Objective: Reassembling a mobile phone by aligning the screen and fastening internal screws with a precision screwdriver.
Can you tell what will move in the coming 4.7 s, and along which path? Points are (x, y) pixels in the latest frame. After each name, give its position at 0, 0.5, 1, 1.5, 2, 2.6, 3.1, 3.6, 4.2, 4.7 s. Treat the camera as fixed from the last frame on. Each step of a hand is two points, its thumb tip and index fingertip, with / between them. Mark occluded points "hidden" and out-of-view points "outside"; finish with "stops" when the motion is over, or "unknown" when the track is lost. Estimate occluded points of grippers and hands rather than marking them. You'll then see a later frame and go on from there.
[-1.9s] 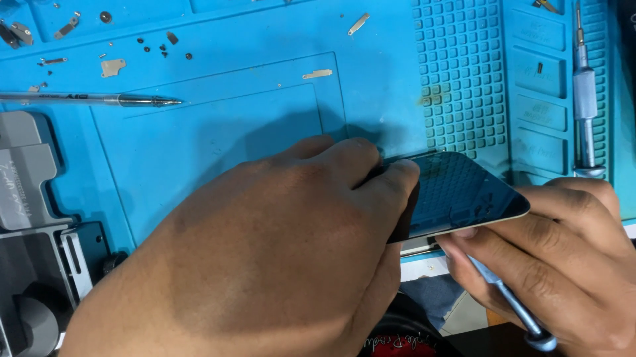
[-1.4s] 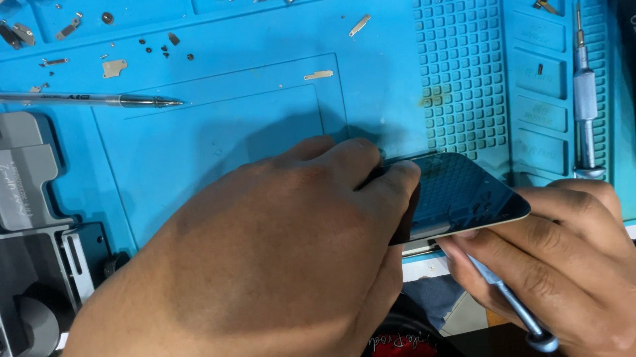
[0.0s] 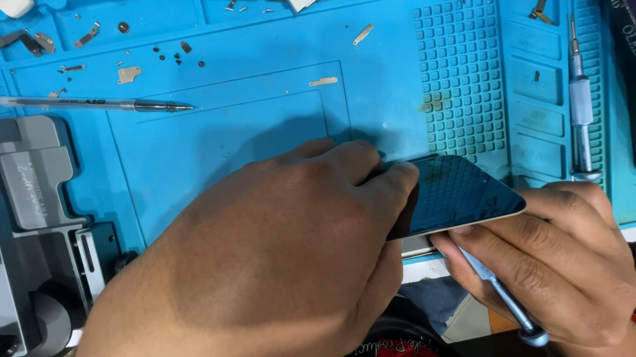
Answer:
right hand: (438, 251)/(456, 235) (437, 256)/(453, 235) (439, 259)/(448, 234) (440, 255)/(446, 235) (440, 262)/(448, 235) (444, 261)/(448, 240) (444, 263)/(447, 238) (445, 262)/(447, 238) (443, 257)/(446, 235) (440, 262)/(446, 236)

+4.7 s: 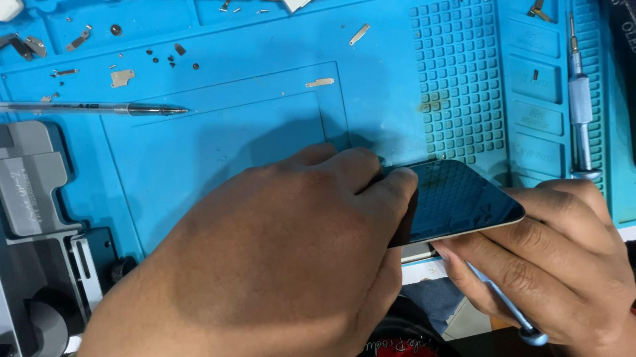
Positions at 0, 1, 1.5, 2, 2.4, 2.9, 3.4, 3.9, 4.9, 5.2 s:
black phone screen panel: (441, 201) (441, 201) (439, 203) (440, 206) (400, 200) (389, 204) (383, 201) (384, 204) (374, 185) (374, 185)
blue precision screwdriver: (493, 288) (499, 297) (499, 295) (629, 284) (586, 244) (588, 232) (535, 348) (406, 300) (447, 275) (441, 260)
left hand: (415, 261)/(410, 177) (415, 265)/(409, 177) (413, 261)/(405, 188) (366, 267)/(399, 213) (322, 254)/(356, 176) (278, 237)/(303, 208) (273, 226)/(300, 205) (280, 229)/(302, 215) (270, 209)/(294, 195) (267, 209)/(295, 203)
right hand: (439, 263)/(445, 237) (444, 265)/(448, 240) (444, 259)/(447, 241) (541, 233)/(561, 149) (518, 232)/(493, 162) (513, 196)/(496, 160) (463, 309)/(439, 237) (379, 283)/(372, 213) (382, 271)/(416, 190) (385, 263)/(413, 178)

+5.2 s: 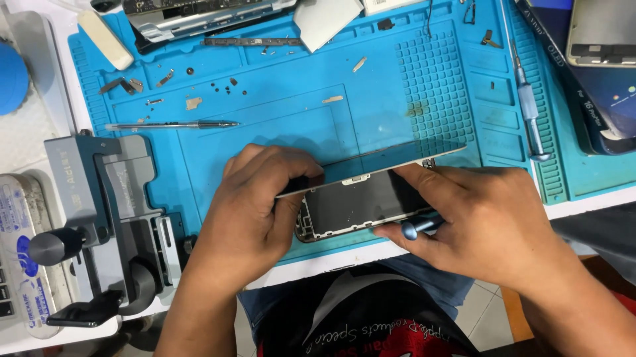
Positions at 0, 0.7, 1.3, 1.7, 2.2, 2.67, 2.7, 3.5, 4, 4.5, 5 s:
black phone screen panel: (370, 166) (369, 167) (371, 164) (373, 164) (372, 167) (365, 157) (365, 155) (368, 148) stops
blue precision screwdriver: (425, 224) (436, 72) (334, 100) (332, 116) (530, 6) (620, 123) (618, 119) (442, 214) (429, 211) (429, 208) (434, 206)
narrow silver metal bracket: (333, 99) (333, 99) (377, 79) (409, 65) (451, 46) hidden hidden hidden hidden hidden (396, 155)
left hand: (297, 186)/(317, 180) (303, 186)/(316, 179) (301, 191)/(317, 179) (304, 187)/(321, 179) (300, 190)/(318, 182) (299, 184)/(301, 158) (298, 183)/(299, 157) (298, 176)/(303, 154) stops
right hand: (384, 230)/(401, 165) (408, 89)/(388, 68) (351, 104)/(362, 92) (341, 113)/(367, 86) (470, 59)/(460, 28) (510, 135)/(514, 126) (510, 135)/(521, 121) (422, 158)/(424, 166) (434, 156)/(412, 162) (454, 175)/(406, 162) (410, 171)/(408, 161)

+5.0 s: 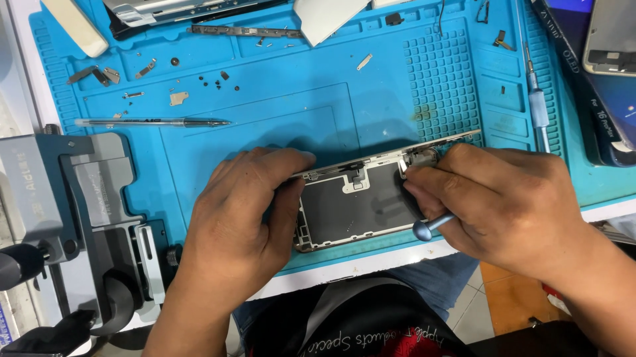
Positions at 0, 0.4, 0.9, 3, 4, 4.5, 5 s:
blue precision screwdriver: (440, 220) (436, 219) (436, 219) (599, 41) (381, 68) (616, 11) (485, 19)
narrow silver metal bracket: (402, 166) (403, 168) (404, 169) (488, 70) (423, 84) (390, 90) (390, 90)
right hand: (415, 182)/(414, 171) (408, 181)/(419, 171) (412, 180)/(422, 180) (507, 76)/(527, 43) (390, 78)/(384, 63) (495, 71)/(508, 54) (459, 56)/(429, 73)

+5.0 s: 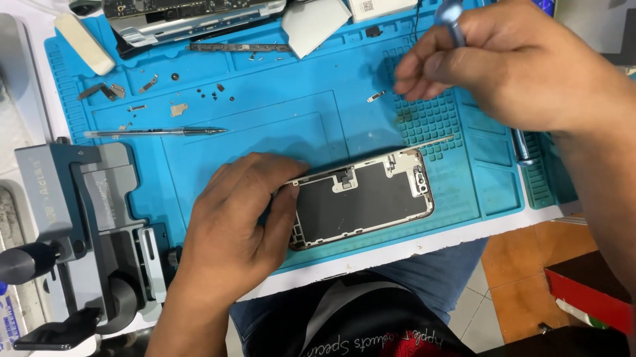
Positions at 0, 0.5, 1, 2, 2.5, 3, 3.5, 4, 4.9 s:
black phone screen panel: (363, 162) (367, 163) (366, 163) (355, 159) (347, 159) (346, 159) (348, 161) (353, 157) (354, 158)
blue precision screwdriver: (455, 30) (504, 29) (465, 56) (514, 284) (369, 286) (404, 273) (338, 290) (531, 195) (410, 215)
narrow silver metal bracket: (346, 74) (346, 74) hidden hidden (325, 218) (323, 219) hidden hidden (386, 161)
left hand: (289, 190)/(300, 171) (289, 193)/(304, 176) (289, 190)/(303, 176) (268, 202)/(303, 204) (306, 215)/(318, 199) (302, 216)/(313, 210) (306, 218)/(311, 207) (281, 201)/(305, 197) (278, 191)/(281, 147)
right hand: (435, 63)/(410, 79) (461, 47)/(458, 37) (437, 77)/(453, 66) (468, 248)/(442, 210) (350, 236)/(340, 235) (370, 232)/(361, 213) (332, 241)/(317, 218) (477, 187)/(466, 170) (417, 164)/(398, 174)

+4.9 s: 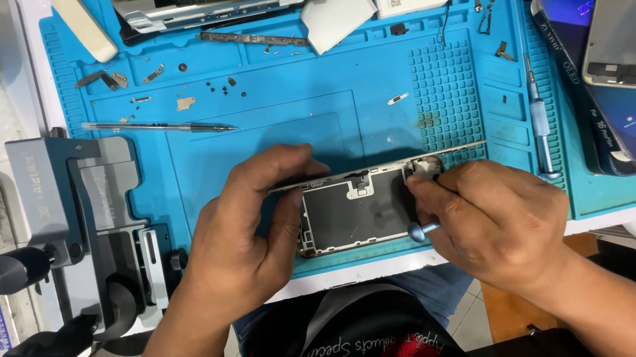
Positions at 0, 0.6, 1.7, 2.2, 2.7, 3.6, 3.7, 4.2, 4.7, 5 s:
blue precision screwdriver: (430, 228) (424, 216) (431, 241) (461, 245) (482, 176) (520, 55) (562, 128) (454, 225) (450, 222) (449, 225)
left hand: (294, 199)/(300, 153) (295, 200)/(301, 153) (295, 196)/(310, 161) (296, 197)/(315, 170) (302, 197)/(323, 177) (312, 207)/(333, 208) (328, 215)/(333, 209) (342, 228)/(337, 209) (337, 224)/(338, 215) (339, 225)/(336, 216)
right hand: (440, 174)/(419, 185) (442, 172)/(411, 176) (429, 231)/(411, 181) (452, 239)/(441, 191) unknown

